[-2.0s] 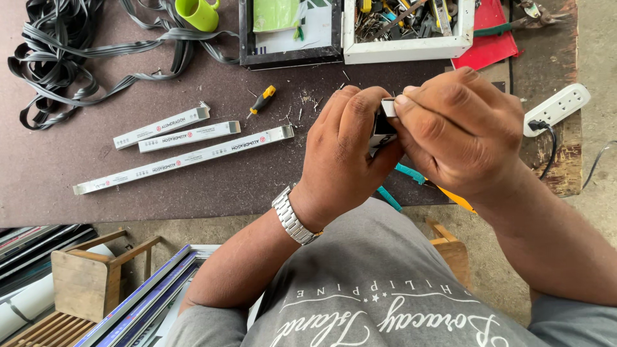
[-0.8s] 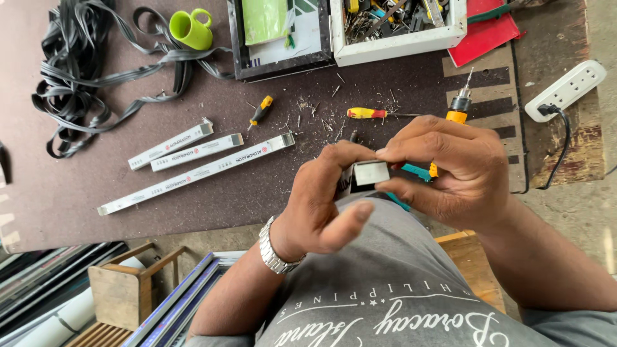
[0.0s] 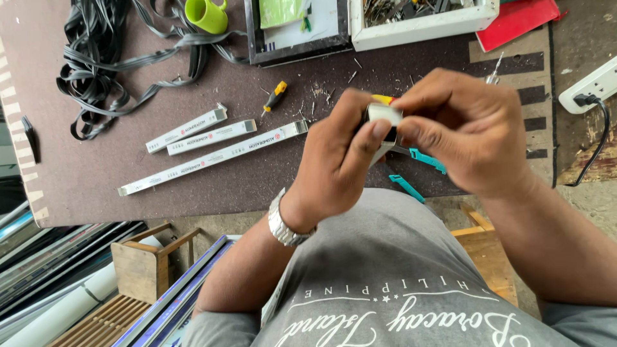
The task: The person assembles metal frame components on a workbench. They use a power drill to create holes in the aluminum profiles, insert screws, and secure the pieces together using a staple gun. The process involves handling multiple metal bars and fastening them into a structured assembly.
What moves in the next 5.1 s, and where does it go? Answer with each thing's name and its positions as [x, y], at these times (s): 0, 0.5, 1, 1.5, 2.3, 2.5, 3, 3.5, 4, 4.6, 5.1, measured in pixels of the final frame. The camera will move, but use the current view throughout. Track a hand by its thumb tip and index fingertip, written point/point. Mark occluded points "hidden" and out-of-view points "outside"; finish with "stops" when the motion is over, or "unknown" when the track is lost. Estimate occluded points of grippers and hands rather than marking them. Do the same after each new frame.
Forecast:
long white aluminum profile: [371, 154] [373, 159] [368, 164] [370, 158] [345, 173] [347, 170] [348, 173] [348, 172] [349, 175] [350, 182] [351, 180]
yellow power drill: [492, 82] [492, 82] [492, 82] [492, 82] [459, 137] [466, 134] [435, 167] [421, 167] [414, 165] [408, 165] [408, 164]
left hand: [380, 124]/[380, 118] [385, 118]/[390, 122] [374, 120]/[384, 126] [374, 119]/[381, 120] [377, 126]/[377, 123] [381, 129]/[381, 119] [382, 151]/[386, 130] [384, 153]/[387, 131] [385, 156]/[386, 125] [385, 158]/[384, 136] [384, 158]/[382, 140]
right hand: [407, 128]/[403, 115] [416, 132]/[410, 116] [408, 140]/[407, 124] [405, 135]/[404, 119] [444, 179]/[488, 126] [458, 175]/[495, 126] [443, 211]/[457, 158] [428, 212]/[441, 161] [422, 206]/[434, 157] [412, 202]/[426, 155] [412, 202]/[426, 154]

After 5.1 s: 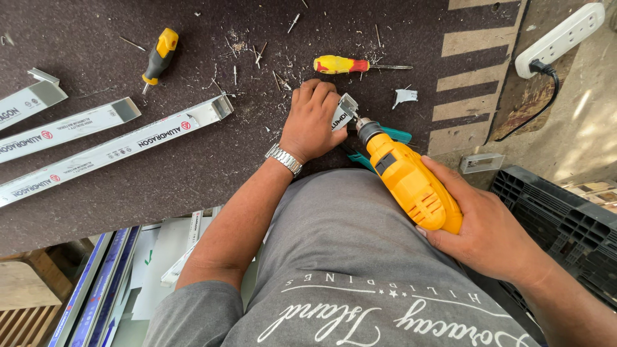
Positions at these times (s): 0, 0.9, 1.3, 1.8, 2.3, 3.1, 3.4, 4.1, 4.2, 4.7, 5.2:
long white aluminum profile: [301, 162] [299, 160] [297, 159] [297, 159] [297, 160] [300, 160] [298, 162] [226, 259] [219, 275] [203, 314] [195, 323]
yellow power drill: [411, 179] [405, 178] [404, 178] [404, 178] [402, 170] [414, 173] [461, 202] [467, 118] [487, 136] stops
left hand: [341, 126]/[337, 100] [342, 127]/[337, 100] [345, 127]/[337, 98] [345, 127]/[336, 98] [342, 127]/[335, 98] [344, 128]/[339, 100] [347, 123]/[339, 97] [254, 174]/[228, 149] [241, 191]/[223, 159] [176, 205]/[224, 196] [213, 230]/[261, 201]
right hand: [419, 232]/[425, 154] [407, 226]/[419, 148] [406, 228]/[418, 151] [403, 229]/[414, 150] [398, 217]/[411, 144] [411, 219]/[423, 147] [455, 248]/[471, 164] [426, 138]/[454, 112] [402, 118]/[410, 104] [302, 23]/[304, 24] [266, 244]/[265, 241]

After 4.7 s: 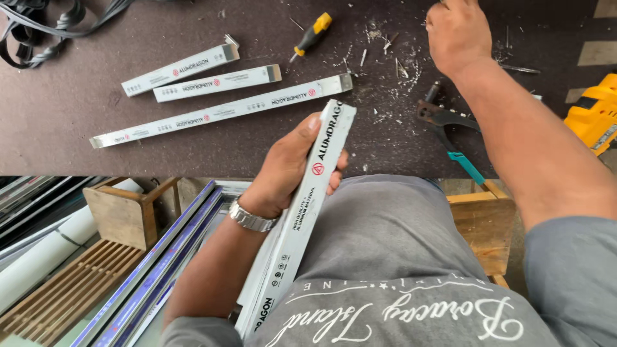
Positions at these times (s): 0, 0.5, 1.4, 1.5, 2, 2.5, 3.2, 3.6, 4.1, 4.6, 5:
long white aluminum profile: [299, 217] [300, 210] [292, 207] [294, 206] [300, 200] [300, 198] [287, 207] [287, 205] [277, 216] stops
hand riveter with teal grips: [449, 130] [449, 130] [449, 130] [449, 130] [479, 127] [491, 181] [455, 188] [452, 188] [435, 184] [430, 186] [426, 185]
small metal rivet: hidden [377, 130] [371, 135] [376, 134] [385, 120] [380, 116] [377, 131] [378, 132] hidden hidden hidden
left hand: [312, 118]/[340, 131] [346, 126]/[381, 122] [348, 132]/[377, 132] [351, 129]/[377, 130] [357, 115]/[377, 119] [365, 109]/[360, 118] [361, 125]/[354, 132] [363, 127]/[352, 138] [351, 150]/[342, 143] stops
right hand: [427, 27]/[429, 27] [390, 134]/[392, 128] [372, 134]/[373, 134] [388, 136]/[390, 127] [463, 155]/[499, 124] [492, 208]/[501, 167] [430, 208]/[459, 189] [426, 209]/[454, 191] [405, 204]/[437, 186] [385, 198]/[413, 177] [396, 206]/[423, 199]

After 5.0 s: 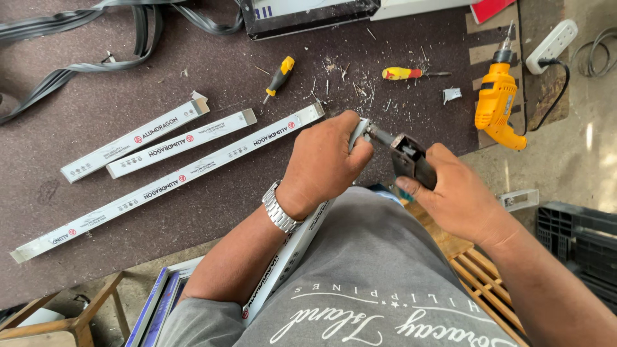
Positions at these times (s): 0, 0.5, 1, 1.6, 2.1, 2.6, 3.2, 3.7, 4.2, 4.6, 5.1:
long white aluminum profile: [308, 224] [307, 226] [306, 221] [298, 228] [300, 227] [302, 231] [312, 216] [326, 199] [411, 192] [436, 186] [416, 208]
hand riveter with teal grips: [413, 162] [410, 157] [409, 158] [403, 161] [412, 159] [406, 157] [418, 112] [415, 117] [410, 120] [402, 118] [518, 119]
left hand: [363, 140]/[350, 142] [364, 141]/[352, 146] [365, 137]/[351, 140] [352, 141]/[345, 148] [355, 141]/[345, 146] [358, 141]/[351, 148] [359, 138]/[364, 131] [421, 162]/[417, 119] [457, 172]/[479, 123] [480, 165]/[508, 117] [486, 153]/[513, 110]
right hand: [400, 183]/[415, 174] [388, 180]/[401, 167] [389, 175]/[398, 163] [390, 179]/[399, 161] [397, 178]/[414, 162] [384, 177]/[399, 166] [414, 132]/[428, 108] [394, 144]/[401, 107] [399, 141]/[396, 109] [396, 143]/[390, 109] [497, 143]/[477, 117]

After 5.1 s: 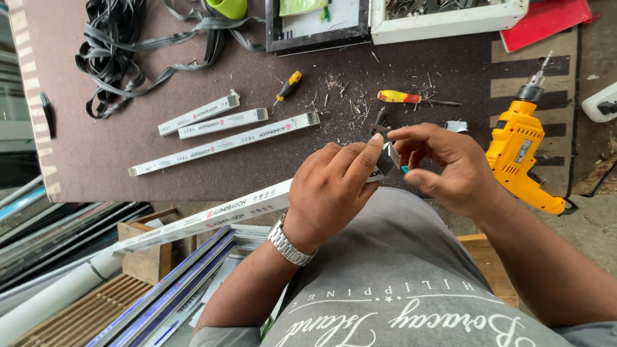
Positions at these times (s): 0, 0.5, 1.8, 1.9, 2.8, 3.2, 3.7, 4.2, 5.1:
long white aluminum profile: [265, 200] [283, 192] [265, 181] [265, 182] [267, 180] [269, 181] [272, 179] [284, 177] [279, 172]
hand riveter with teal grips: [400, 152] [400, 152] [391, 156] [383, 156] [415, 143] [415, 145] [420, 144] [438, 156] [430, 147]
left hand: [377, 178]/[381, 135] [385, 189]/[393, 148] [360, 165]/[354, 150] [360, 165]/[354, 151] [361, 165]/[356, 151] [359, 166]/[356, 148] [340, 174]/[339, 150] [333, 174]/[337, 159] [371, 159]/[373, 150]
right hand: [408, 174]/[398, 142] [396, 177]/[402, 166] [403, 178]/[406, 152] [393, 180]/[398, 154] [423, 169]/[434, 136] [420, 169]/[432, 138] [432, 171]/[446, 145] [441, 178]/[458, 151] [511, 192]/[565, 147]

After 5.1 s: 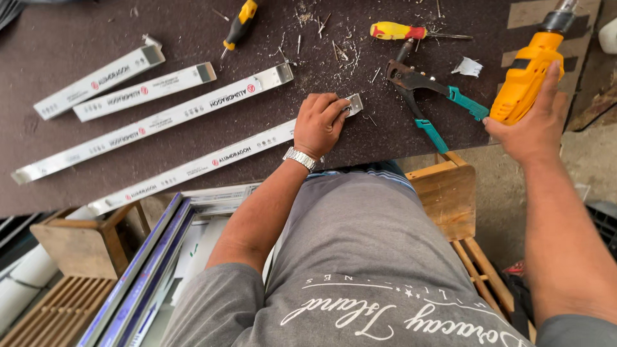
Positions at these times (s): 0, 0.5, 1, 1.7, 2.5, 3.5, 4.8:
yellow power drill: [527, 80] [407, 148] [334, 159] [335, 143] [332, 132] [315, 114] [321, 121]
left hand: [346, 113]/[347, 102] [352, 114]/[349, 99] [358, 119]/[347, 103] [357, 122]/[349, 100] stops
right hand: [493, 124]/[562, 72] [445, 204]/[481, 145] [367, 220]/[394, 165] [371, 219]/[393, 159] [369, 206]/[393, 154] [353, 189]/[383, 135] [363, 197]/[391, 144]

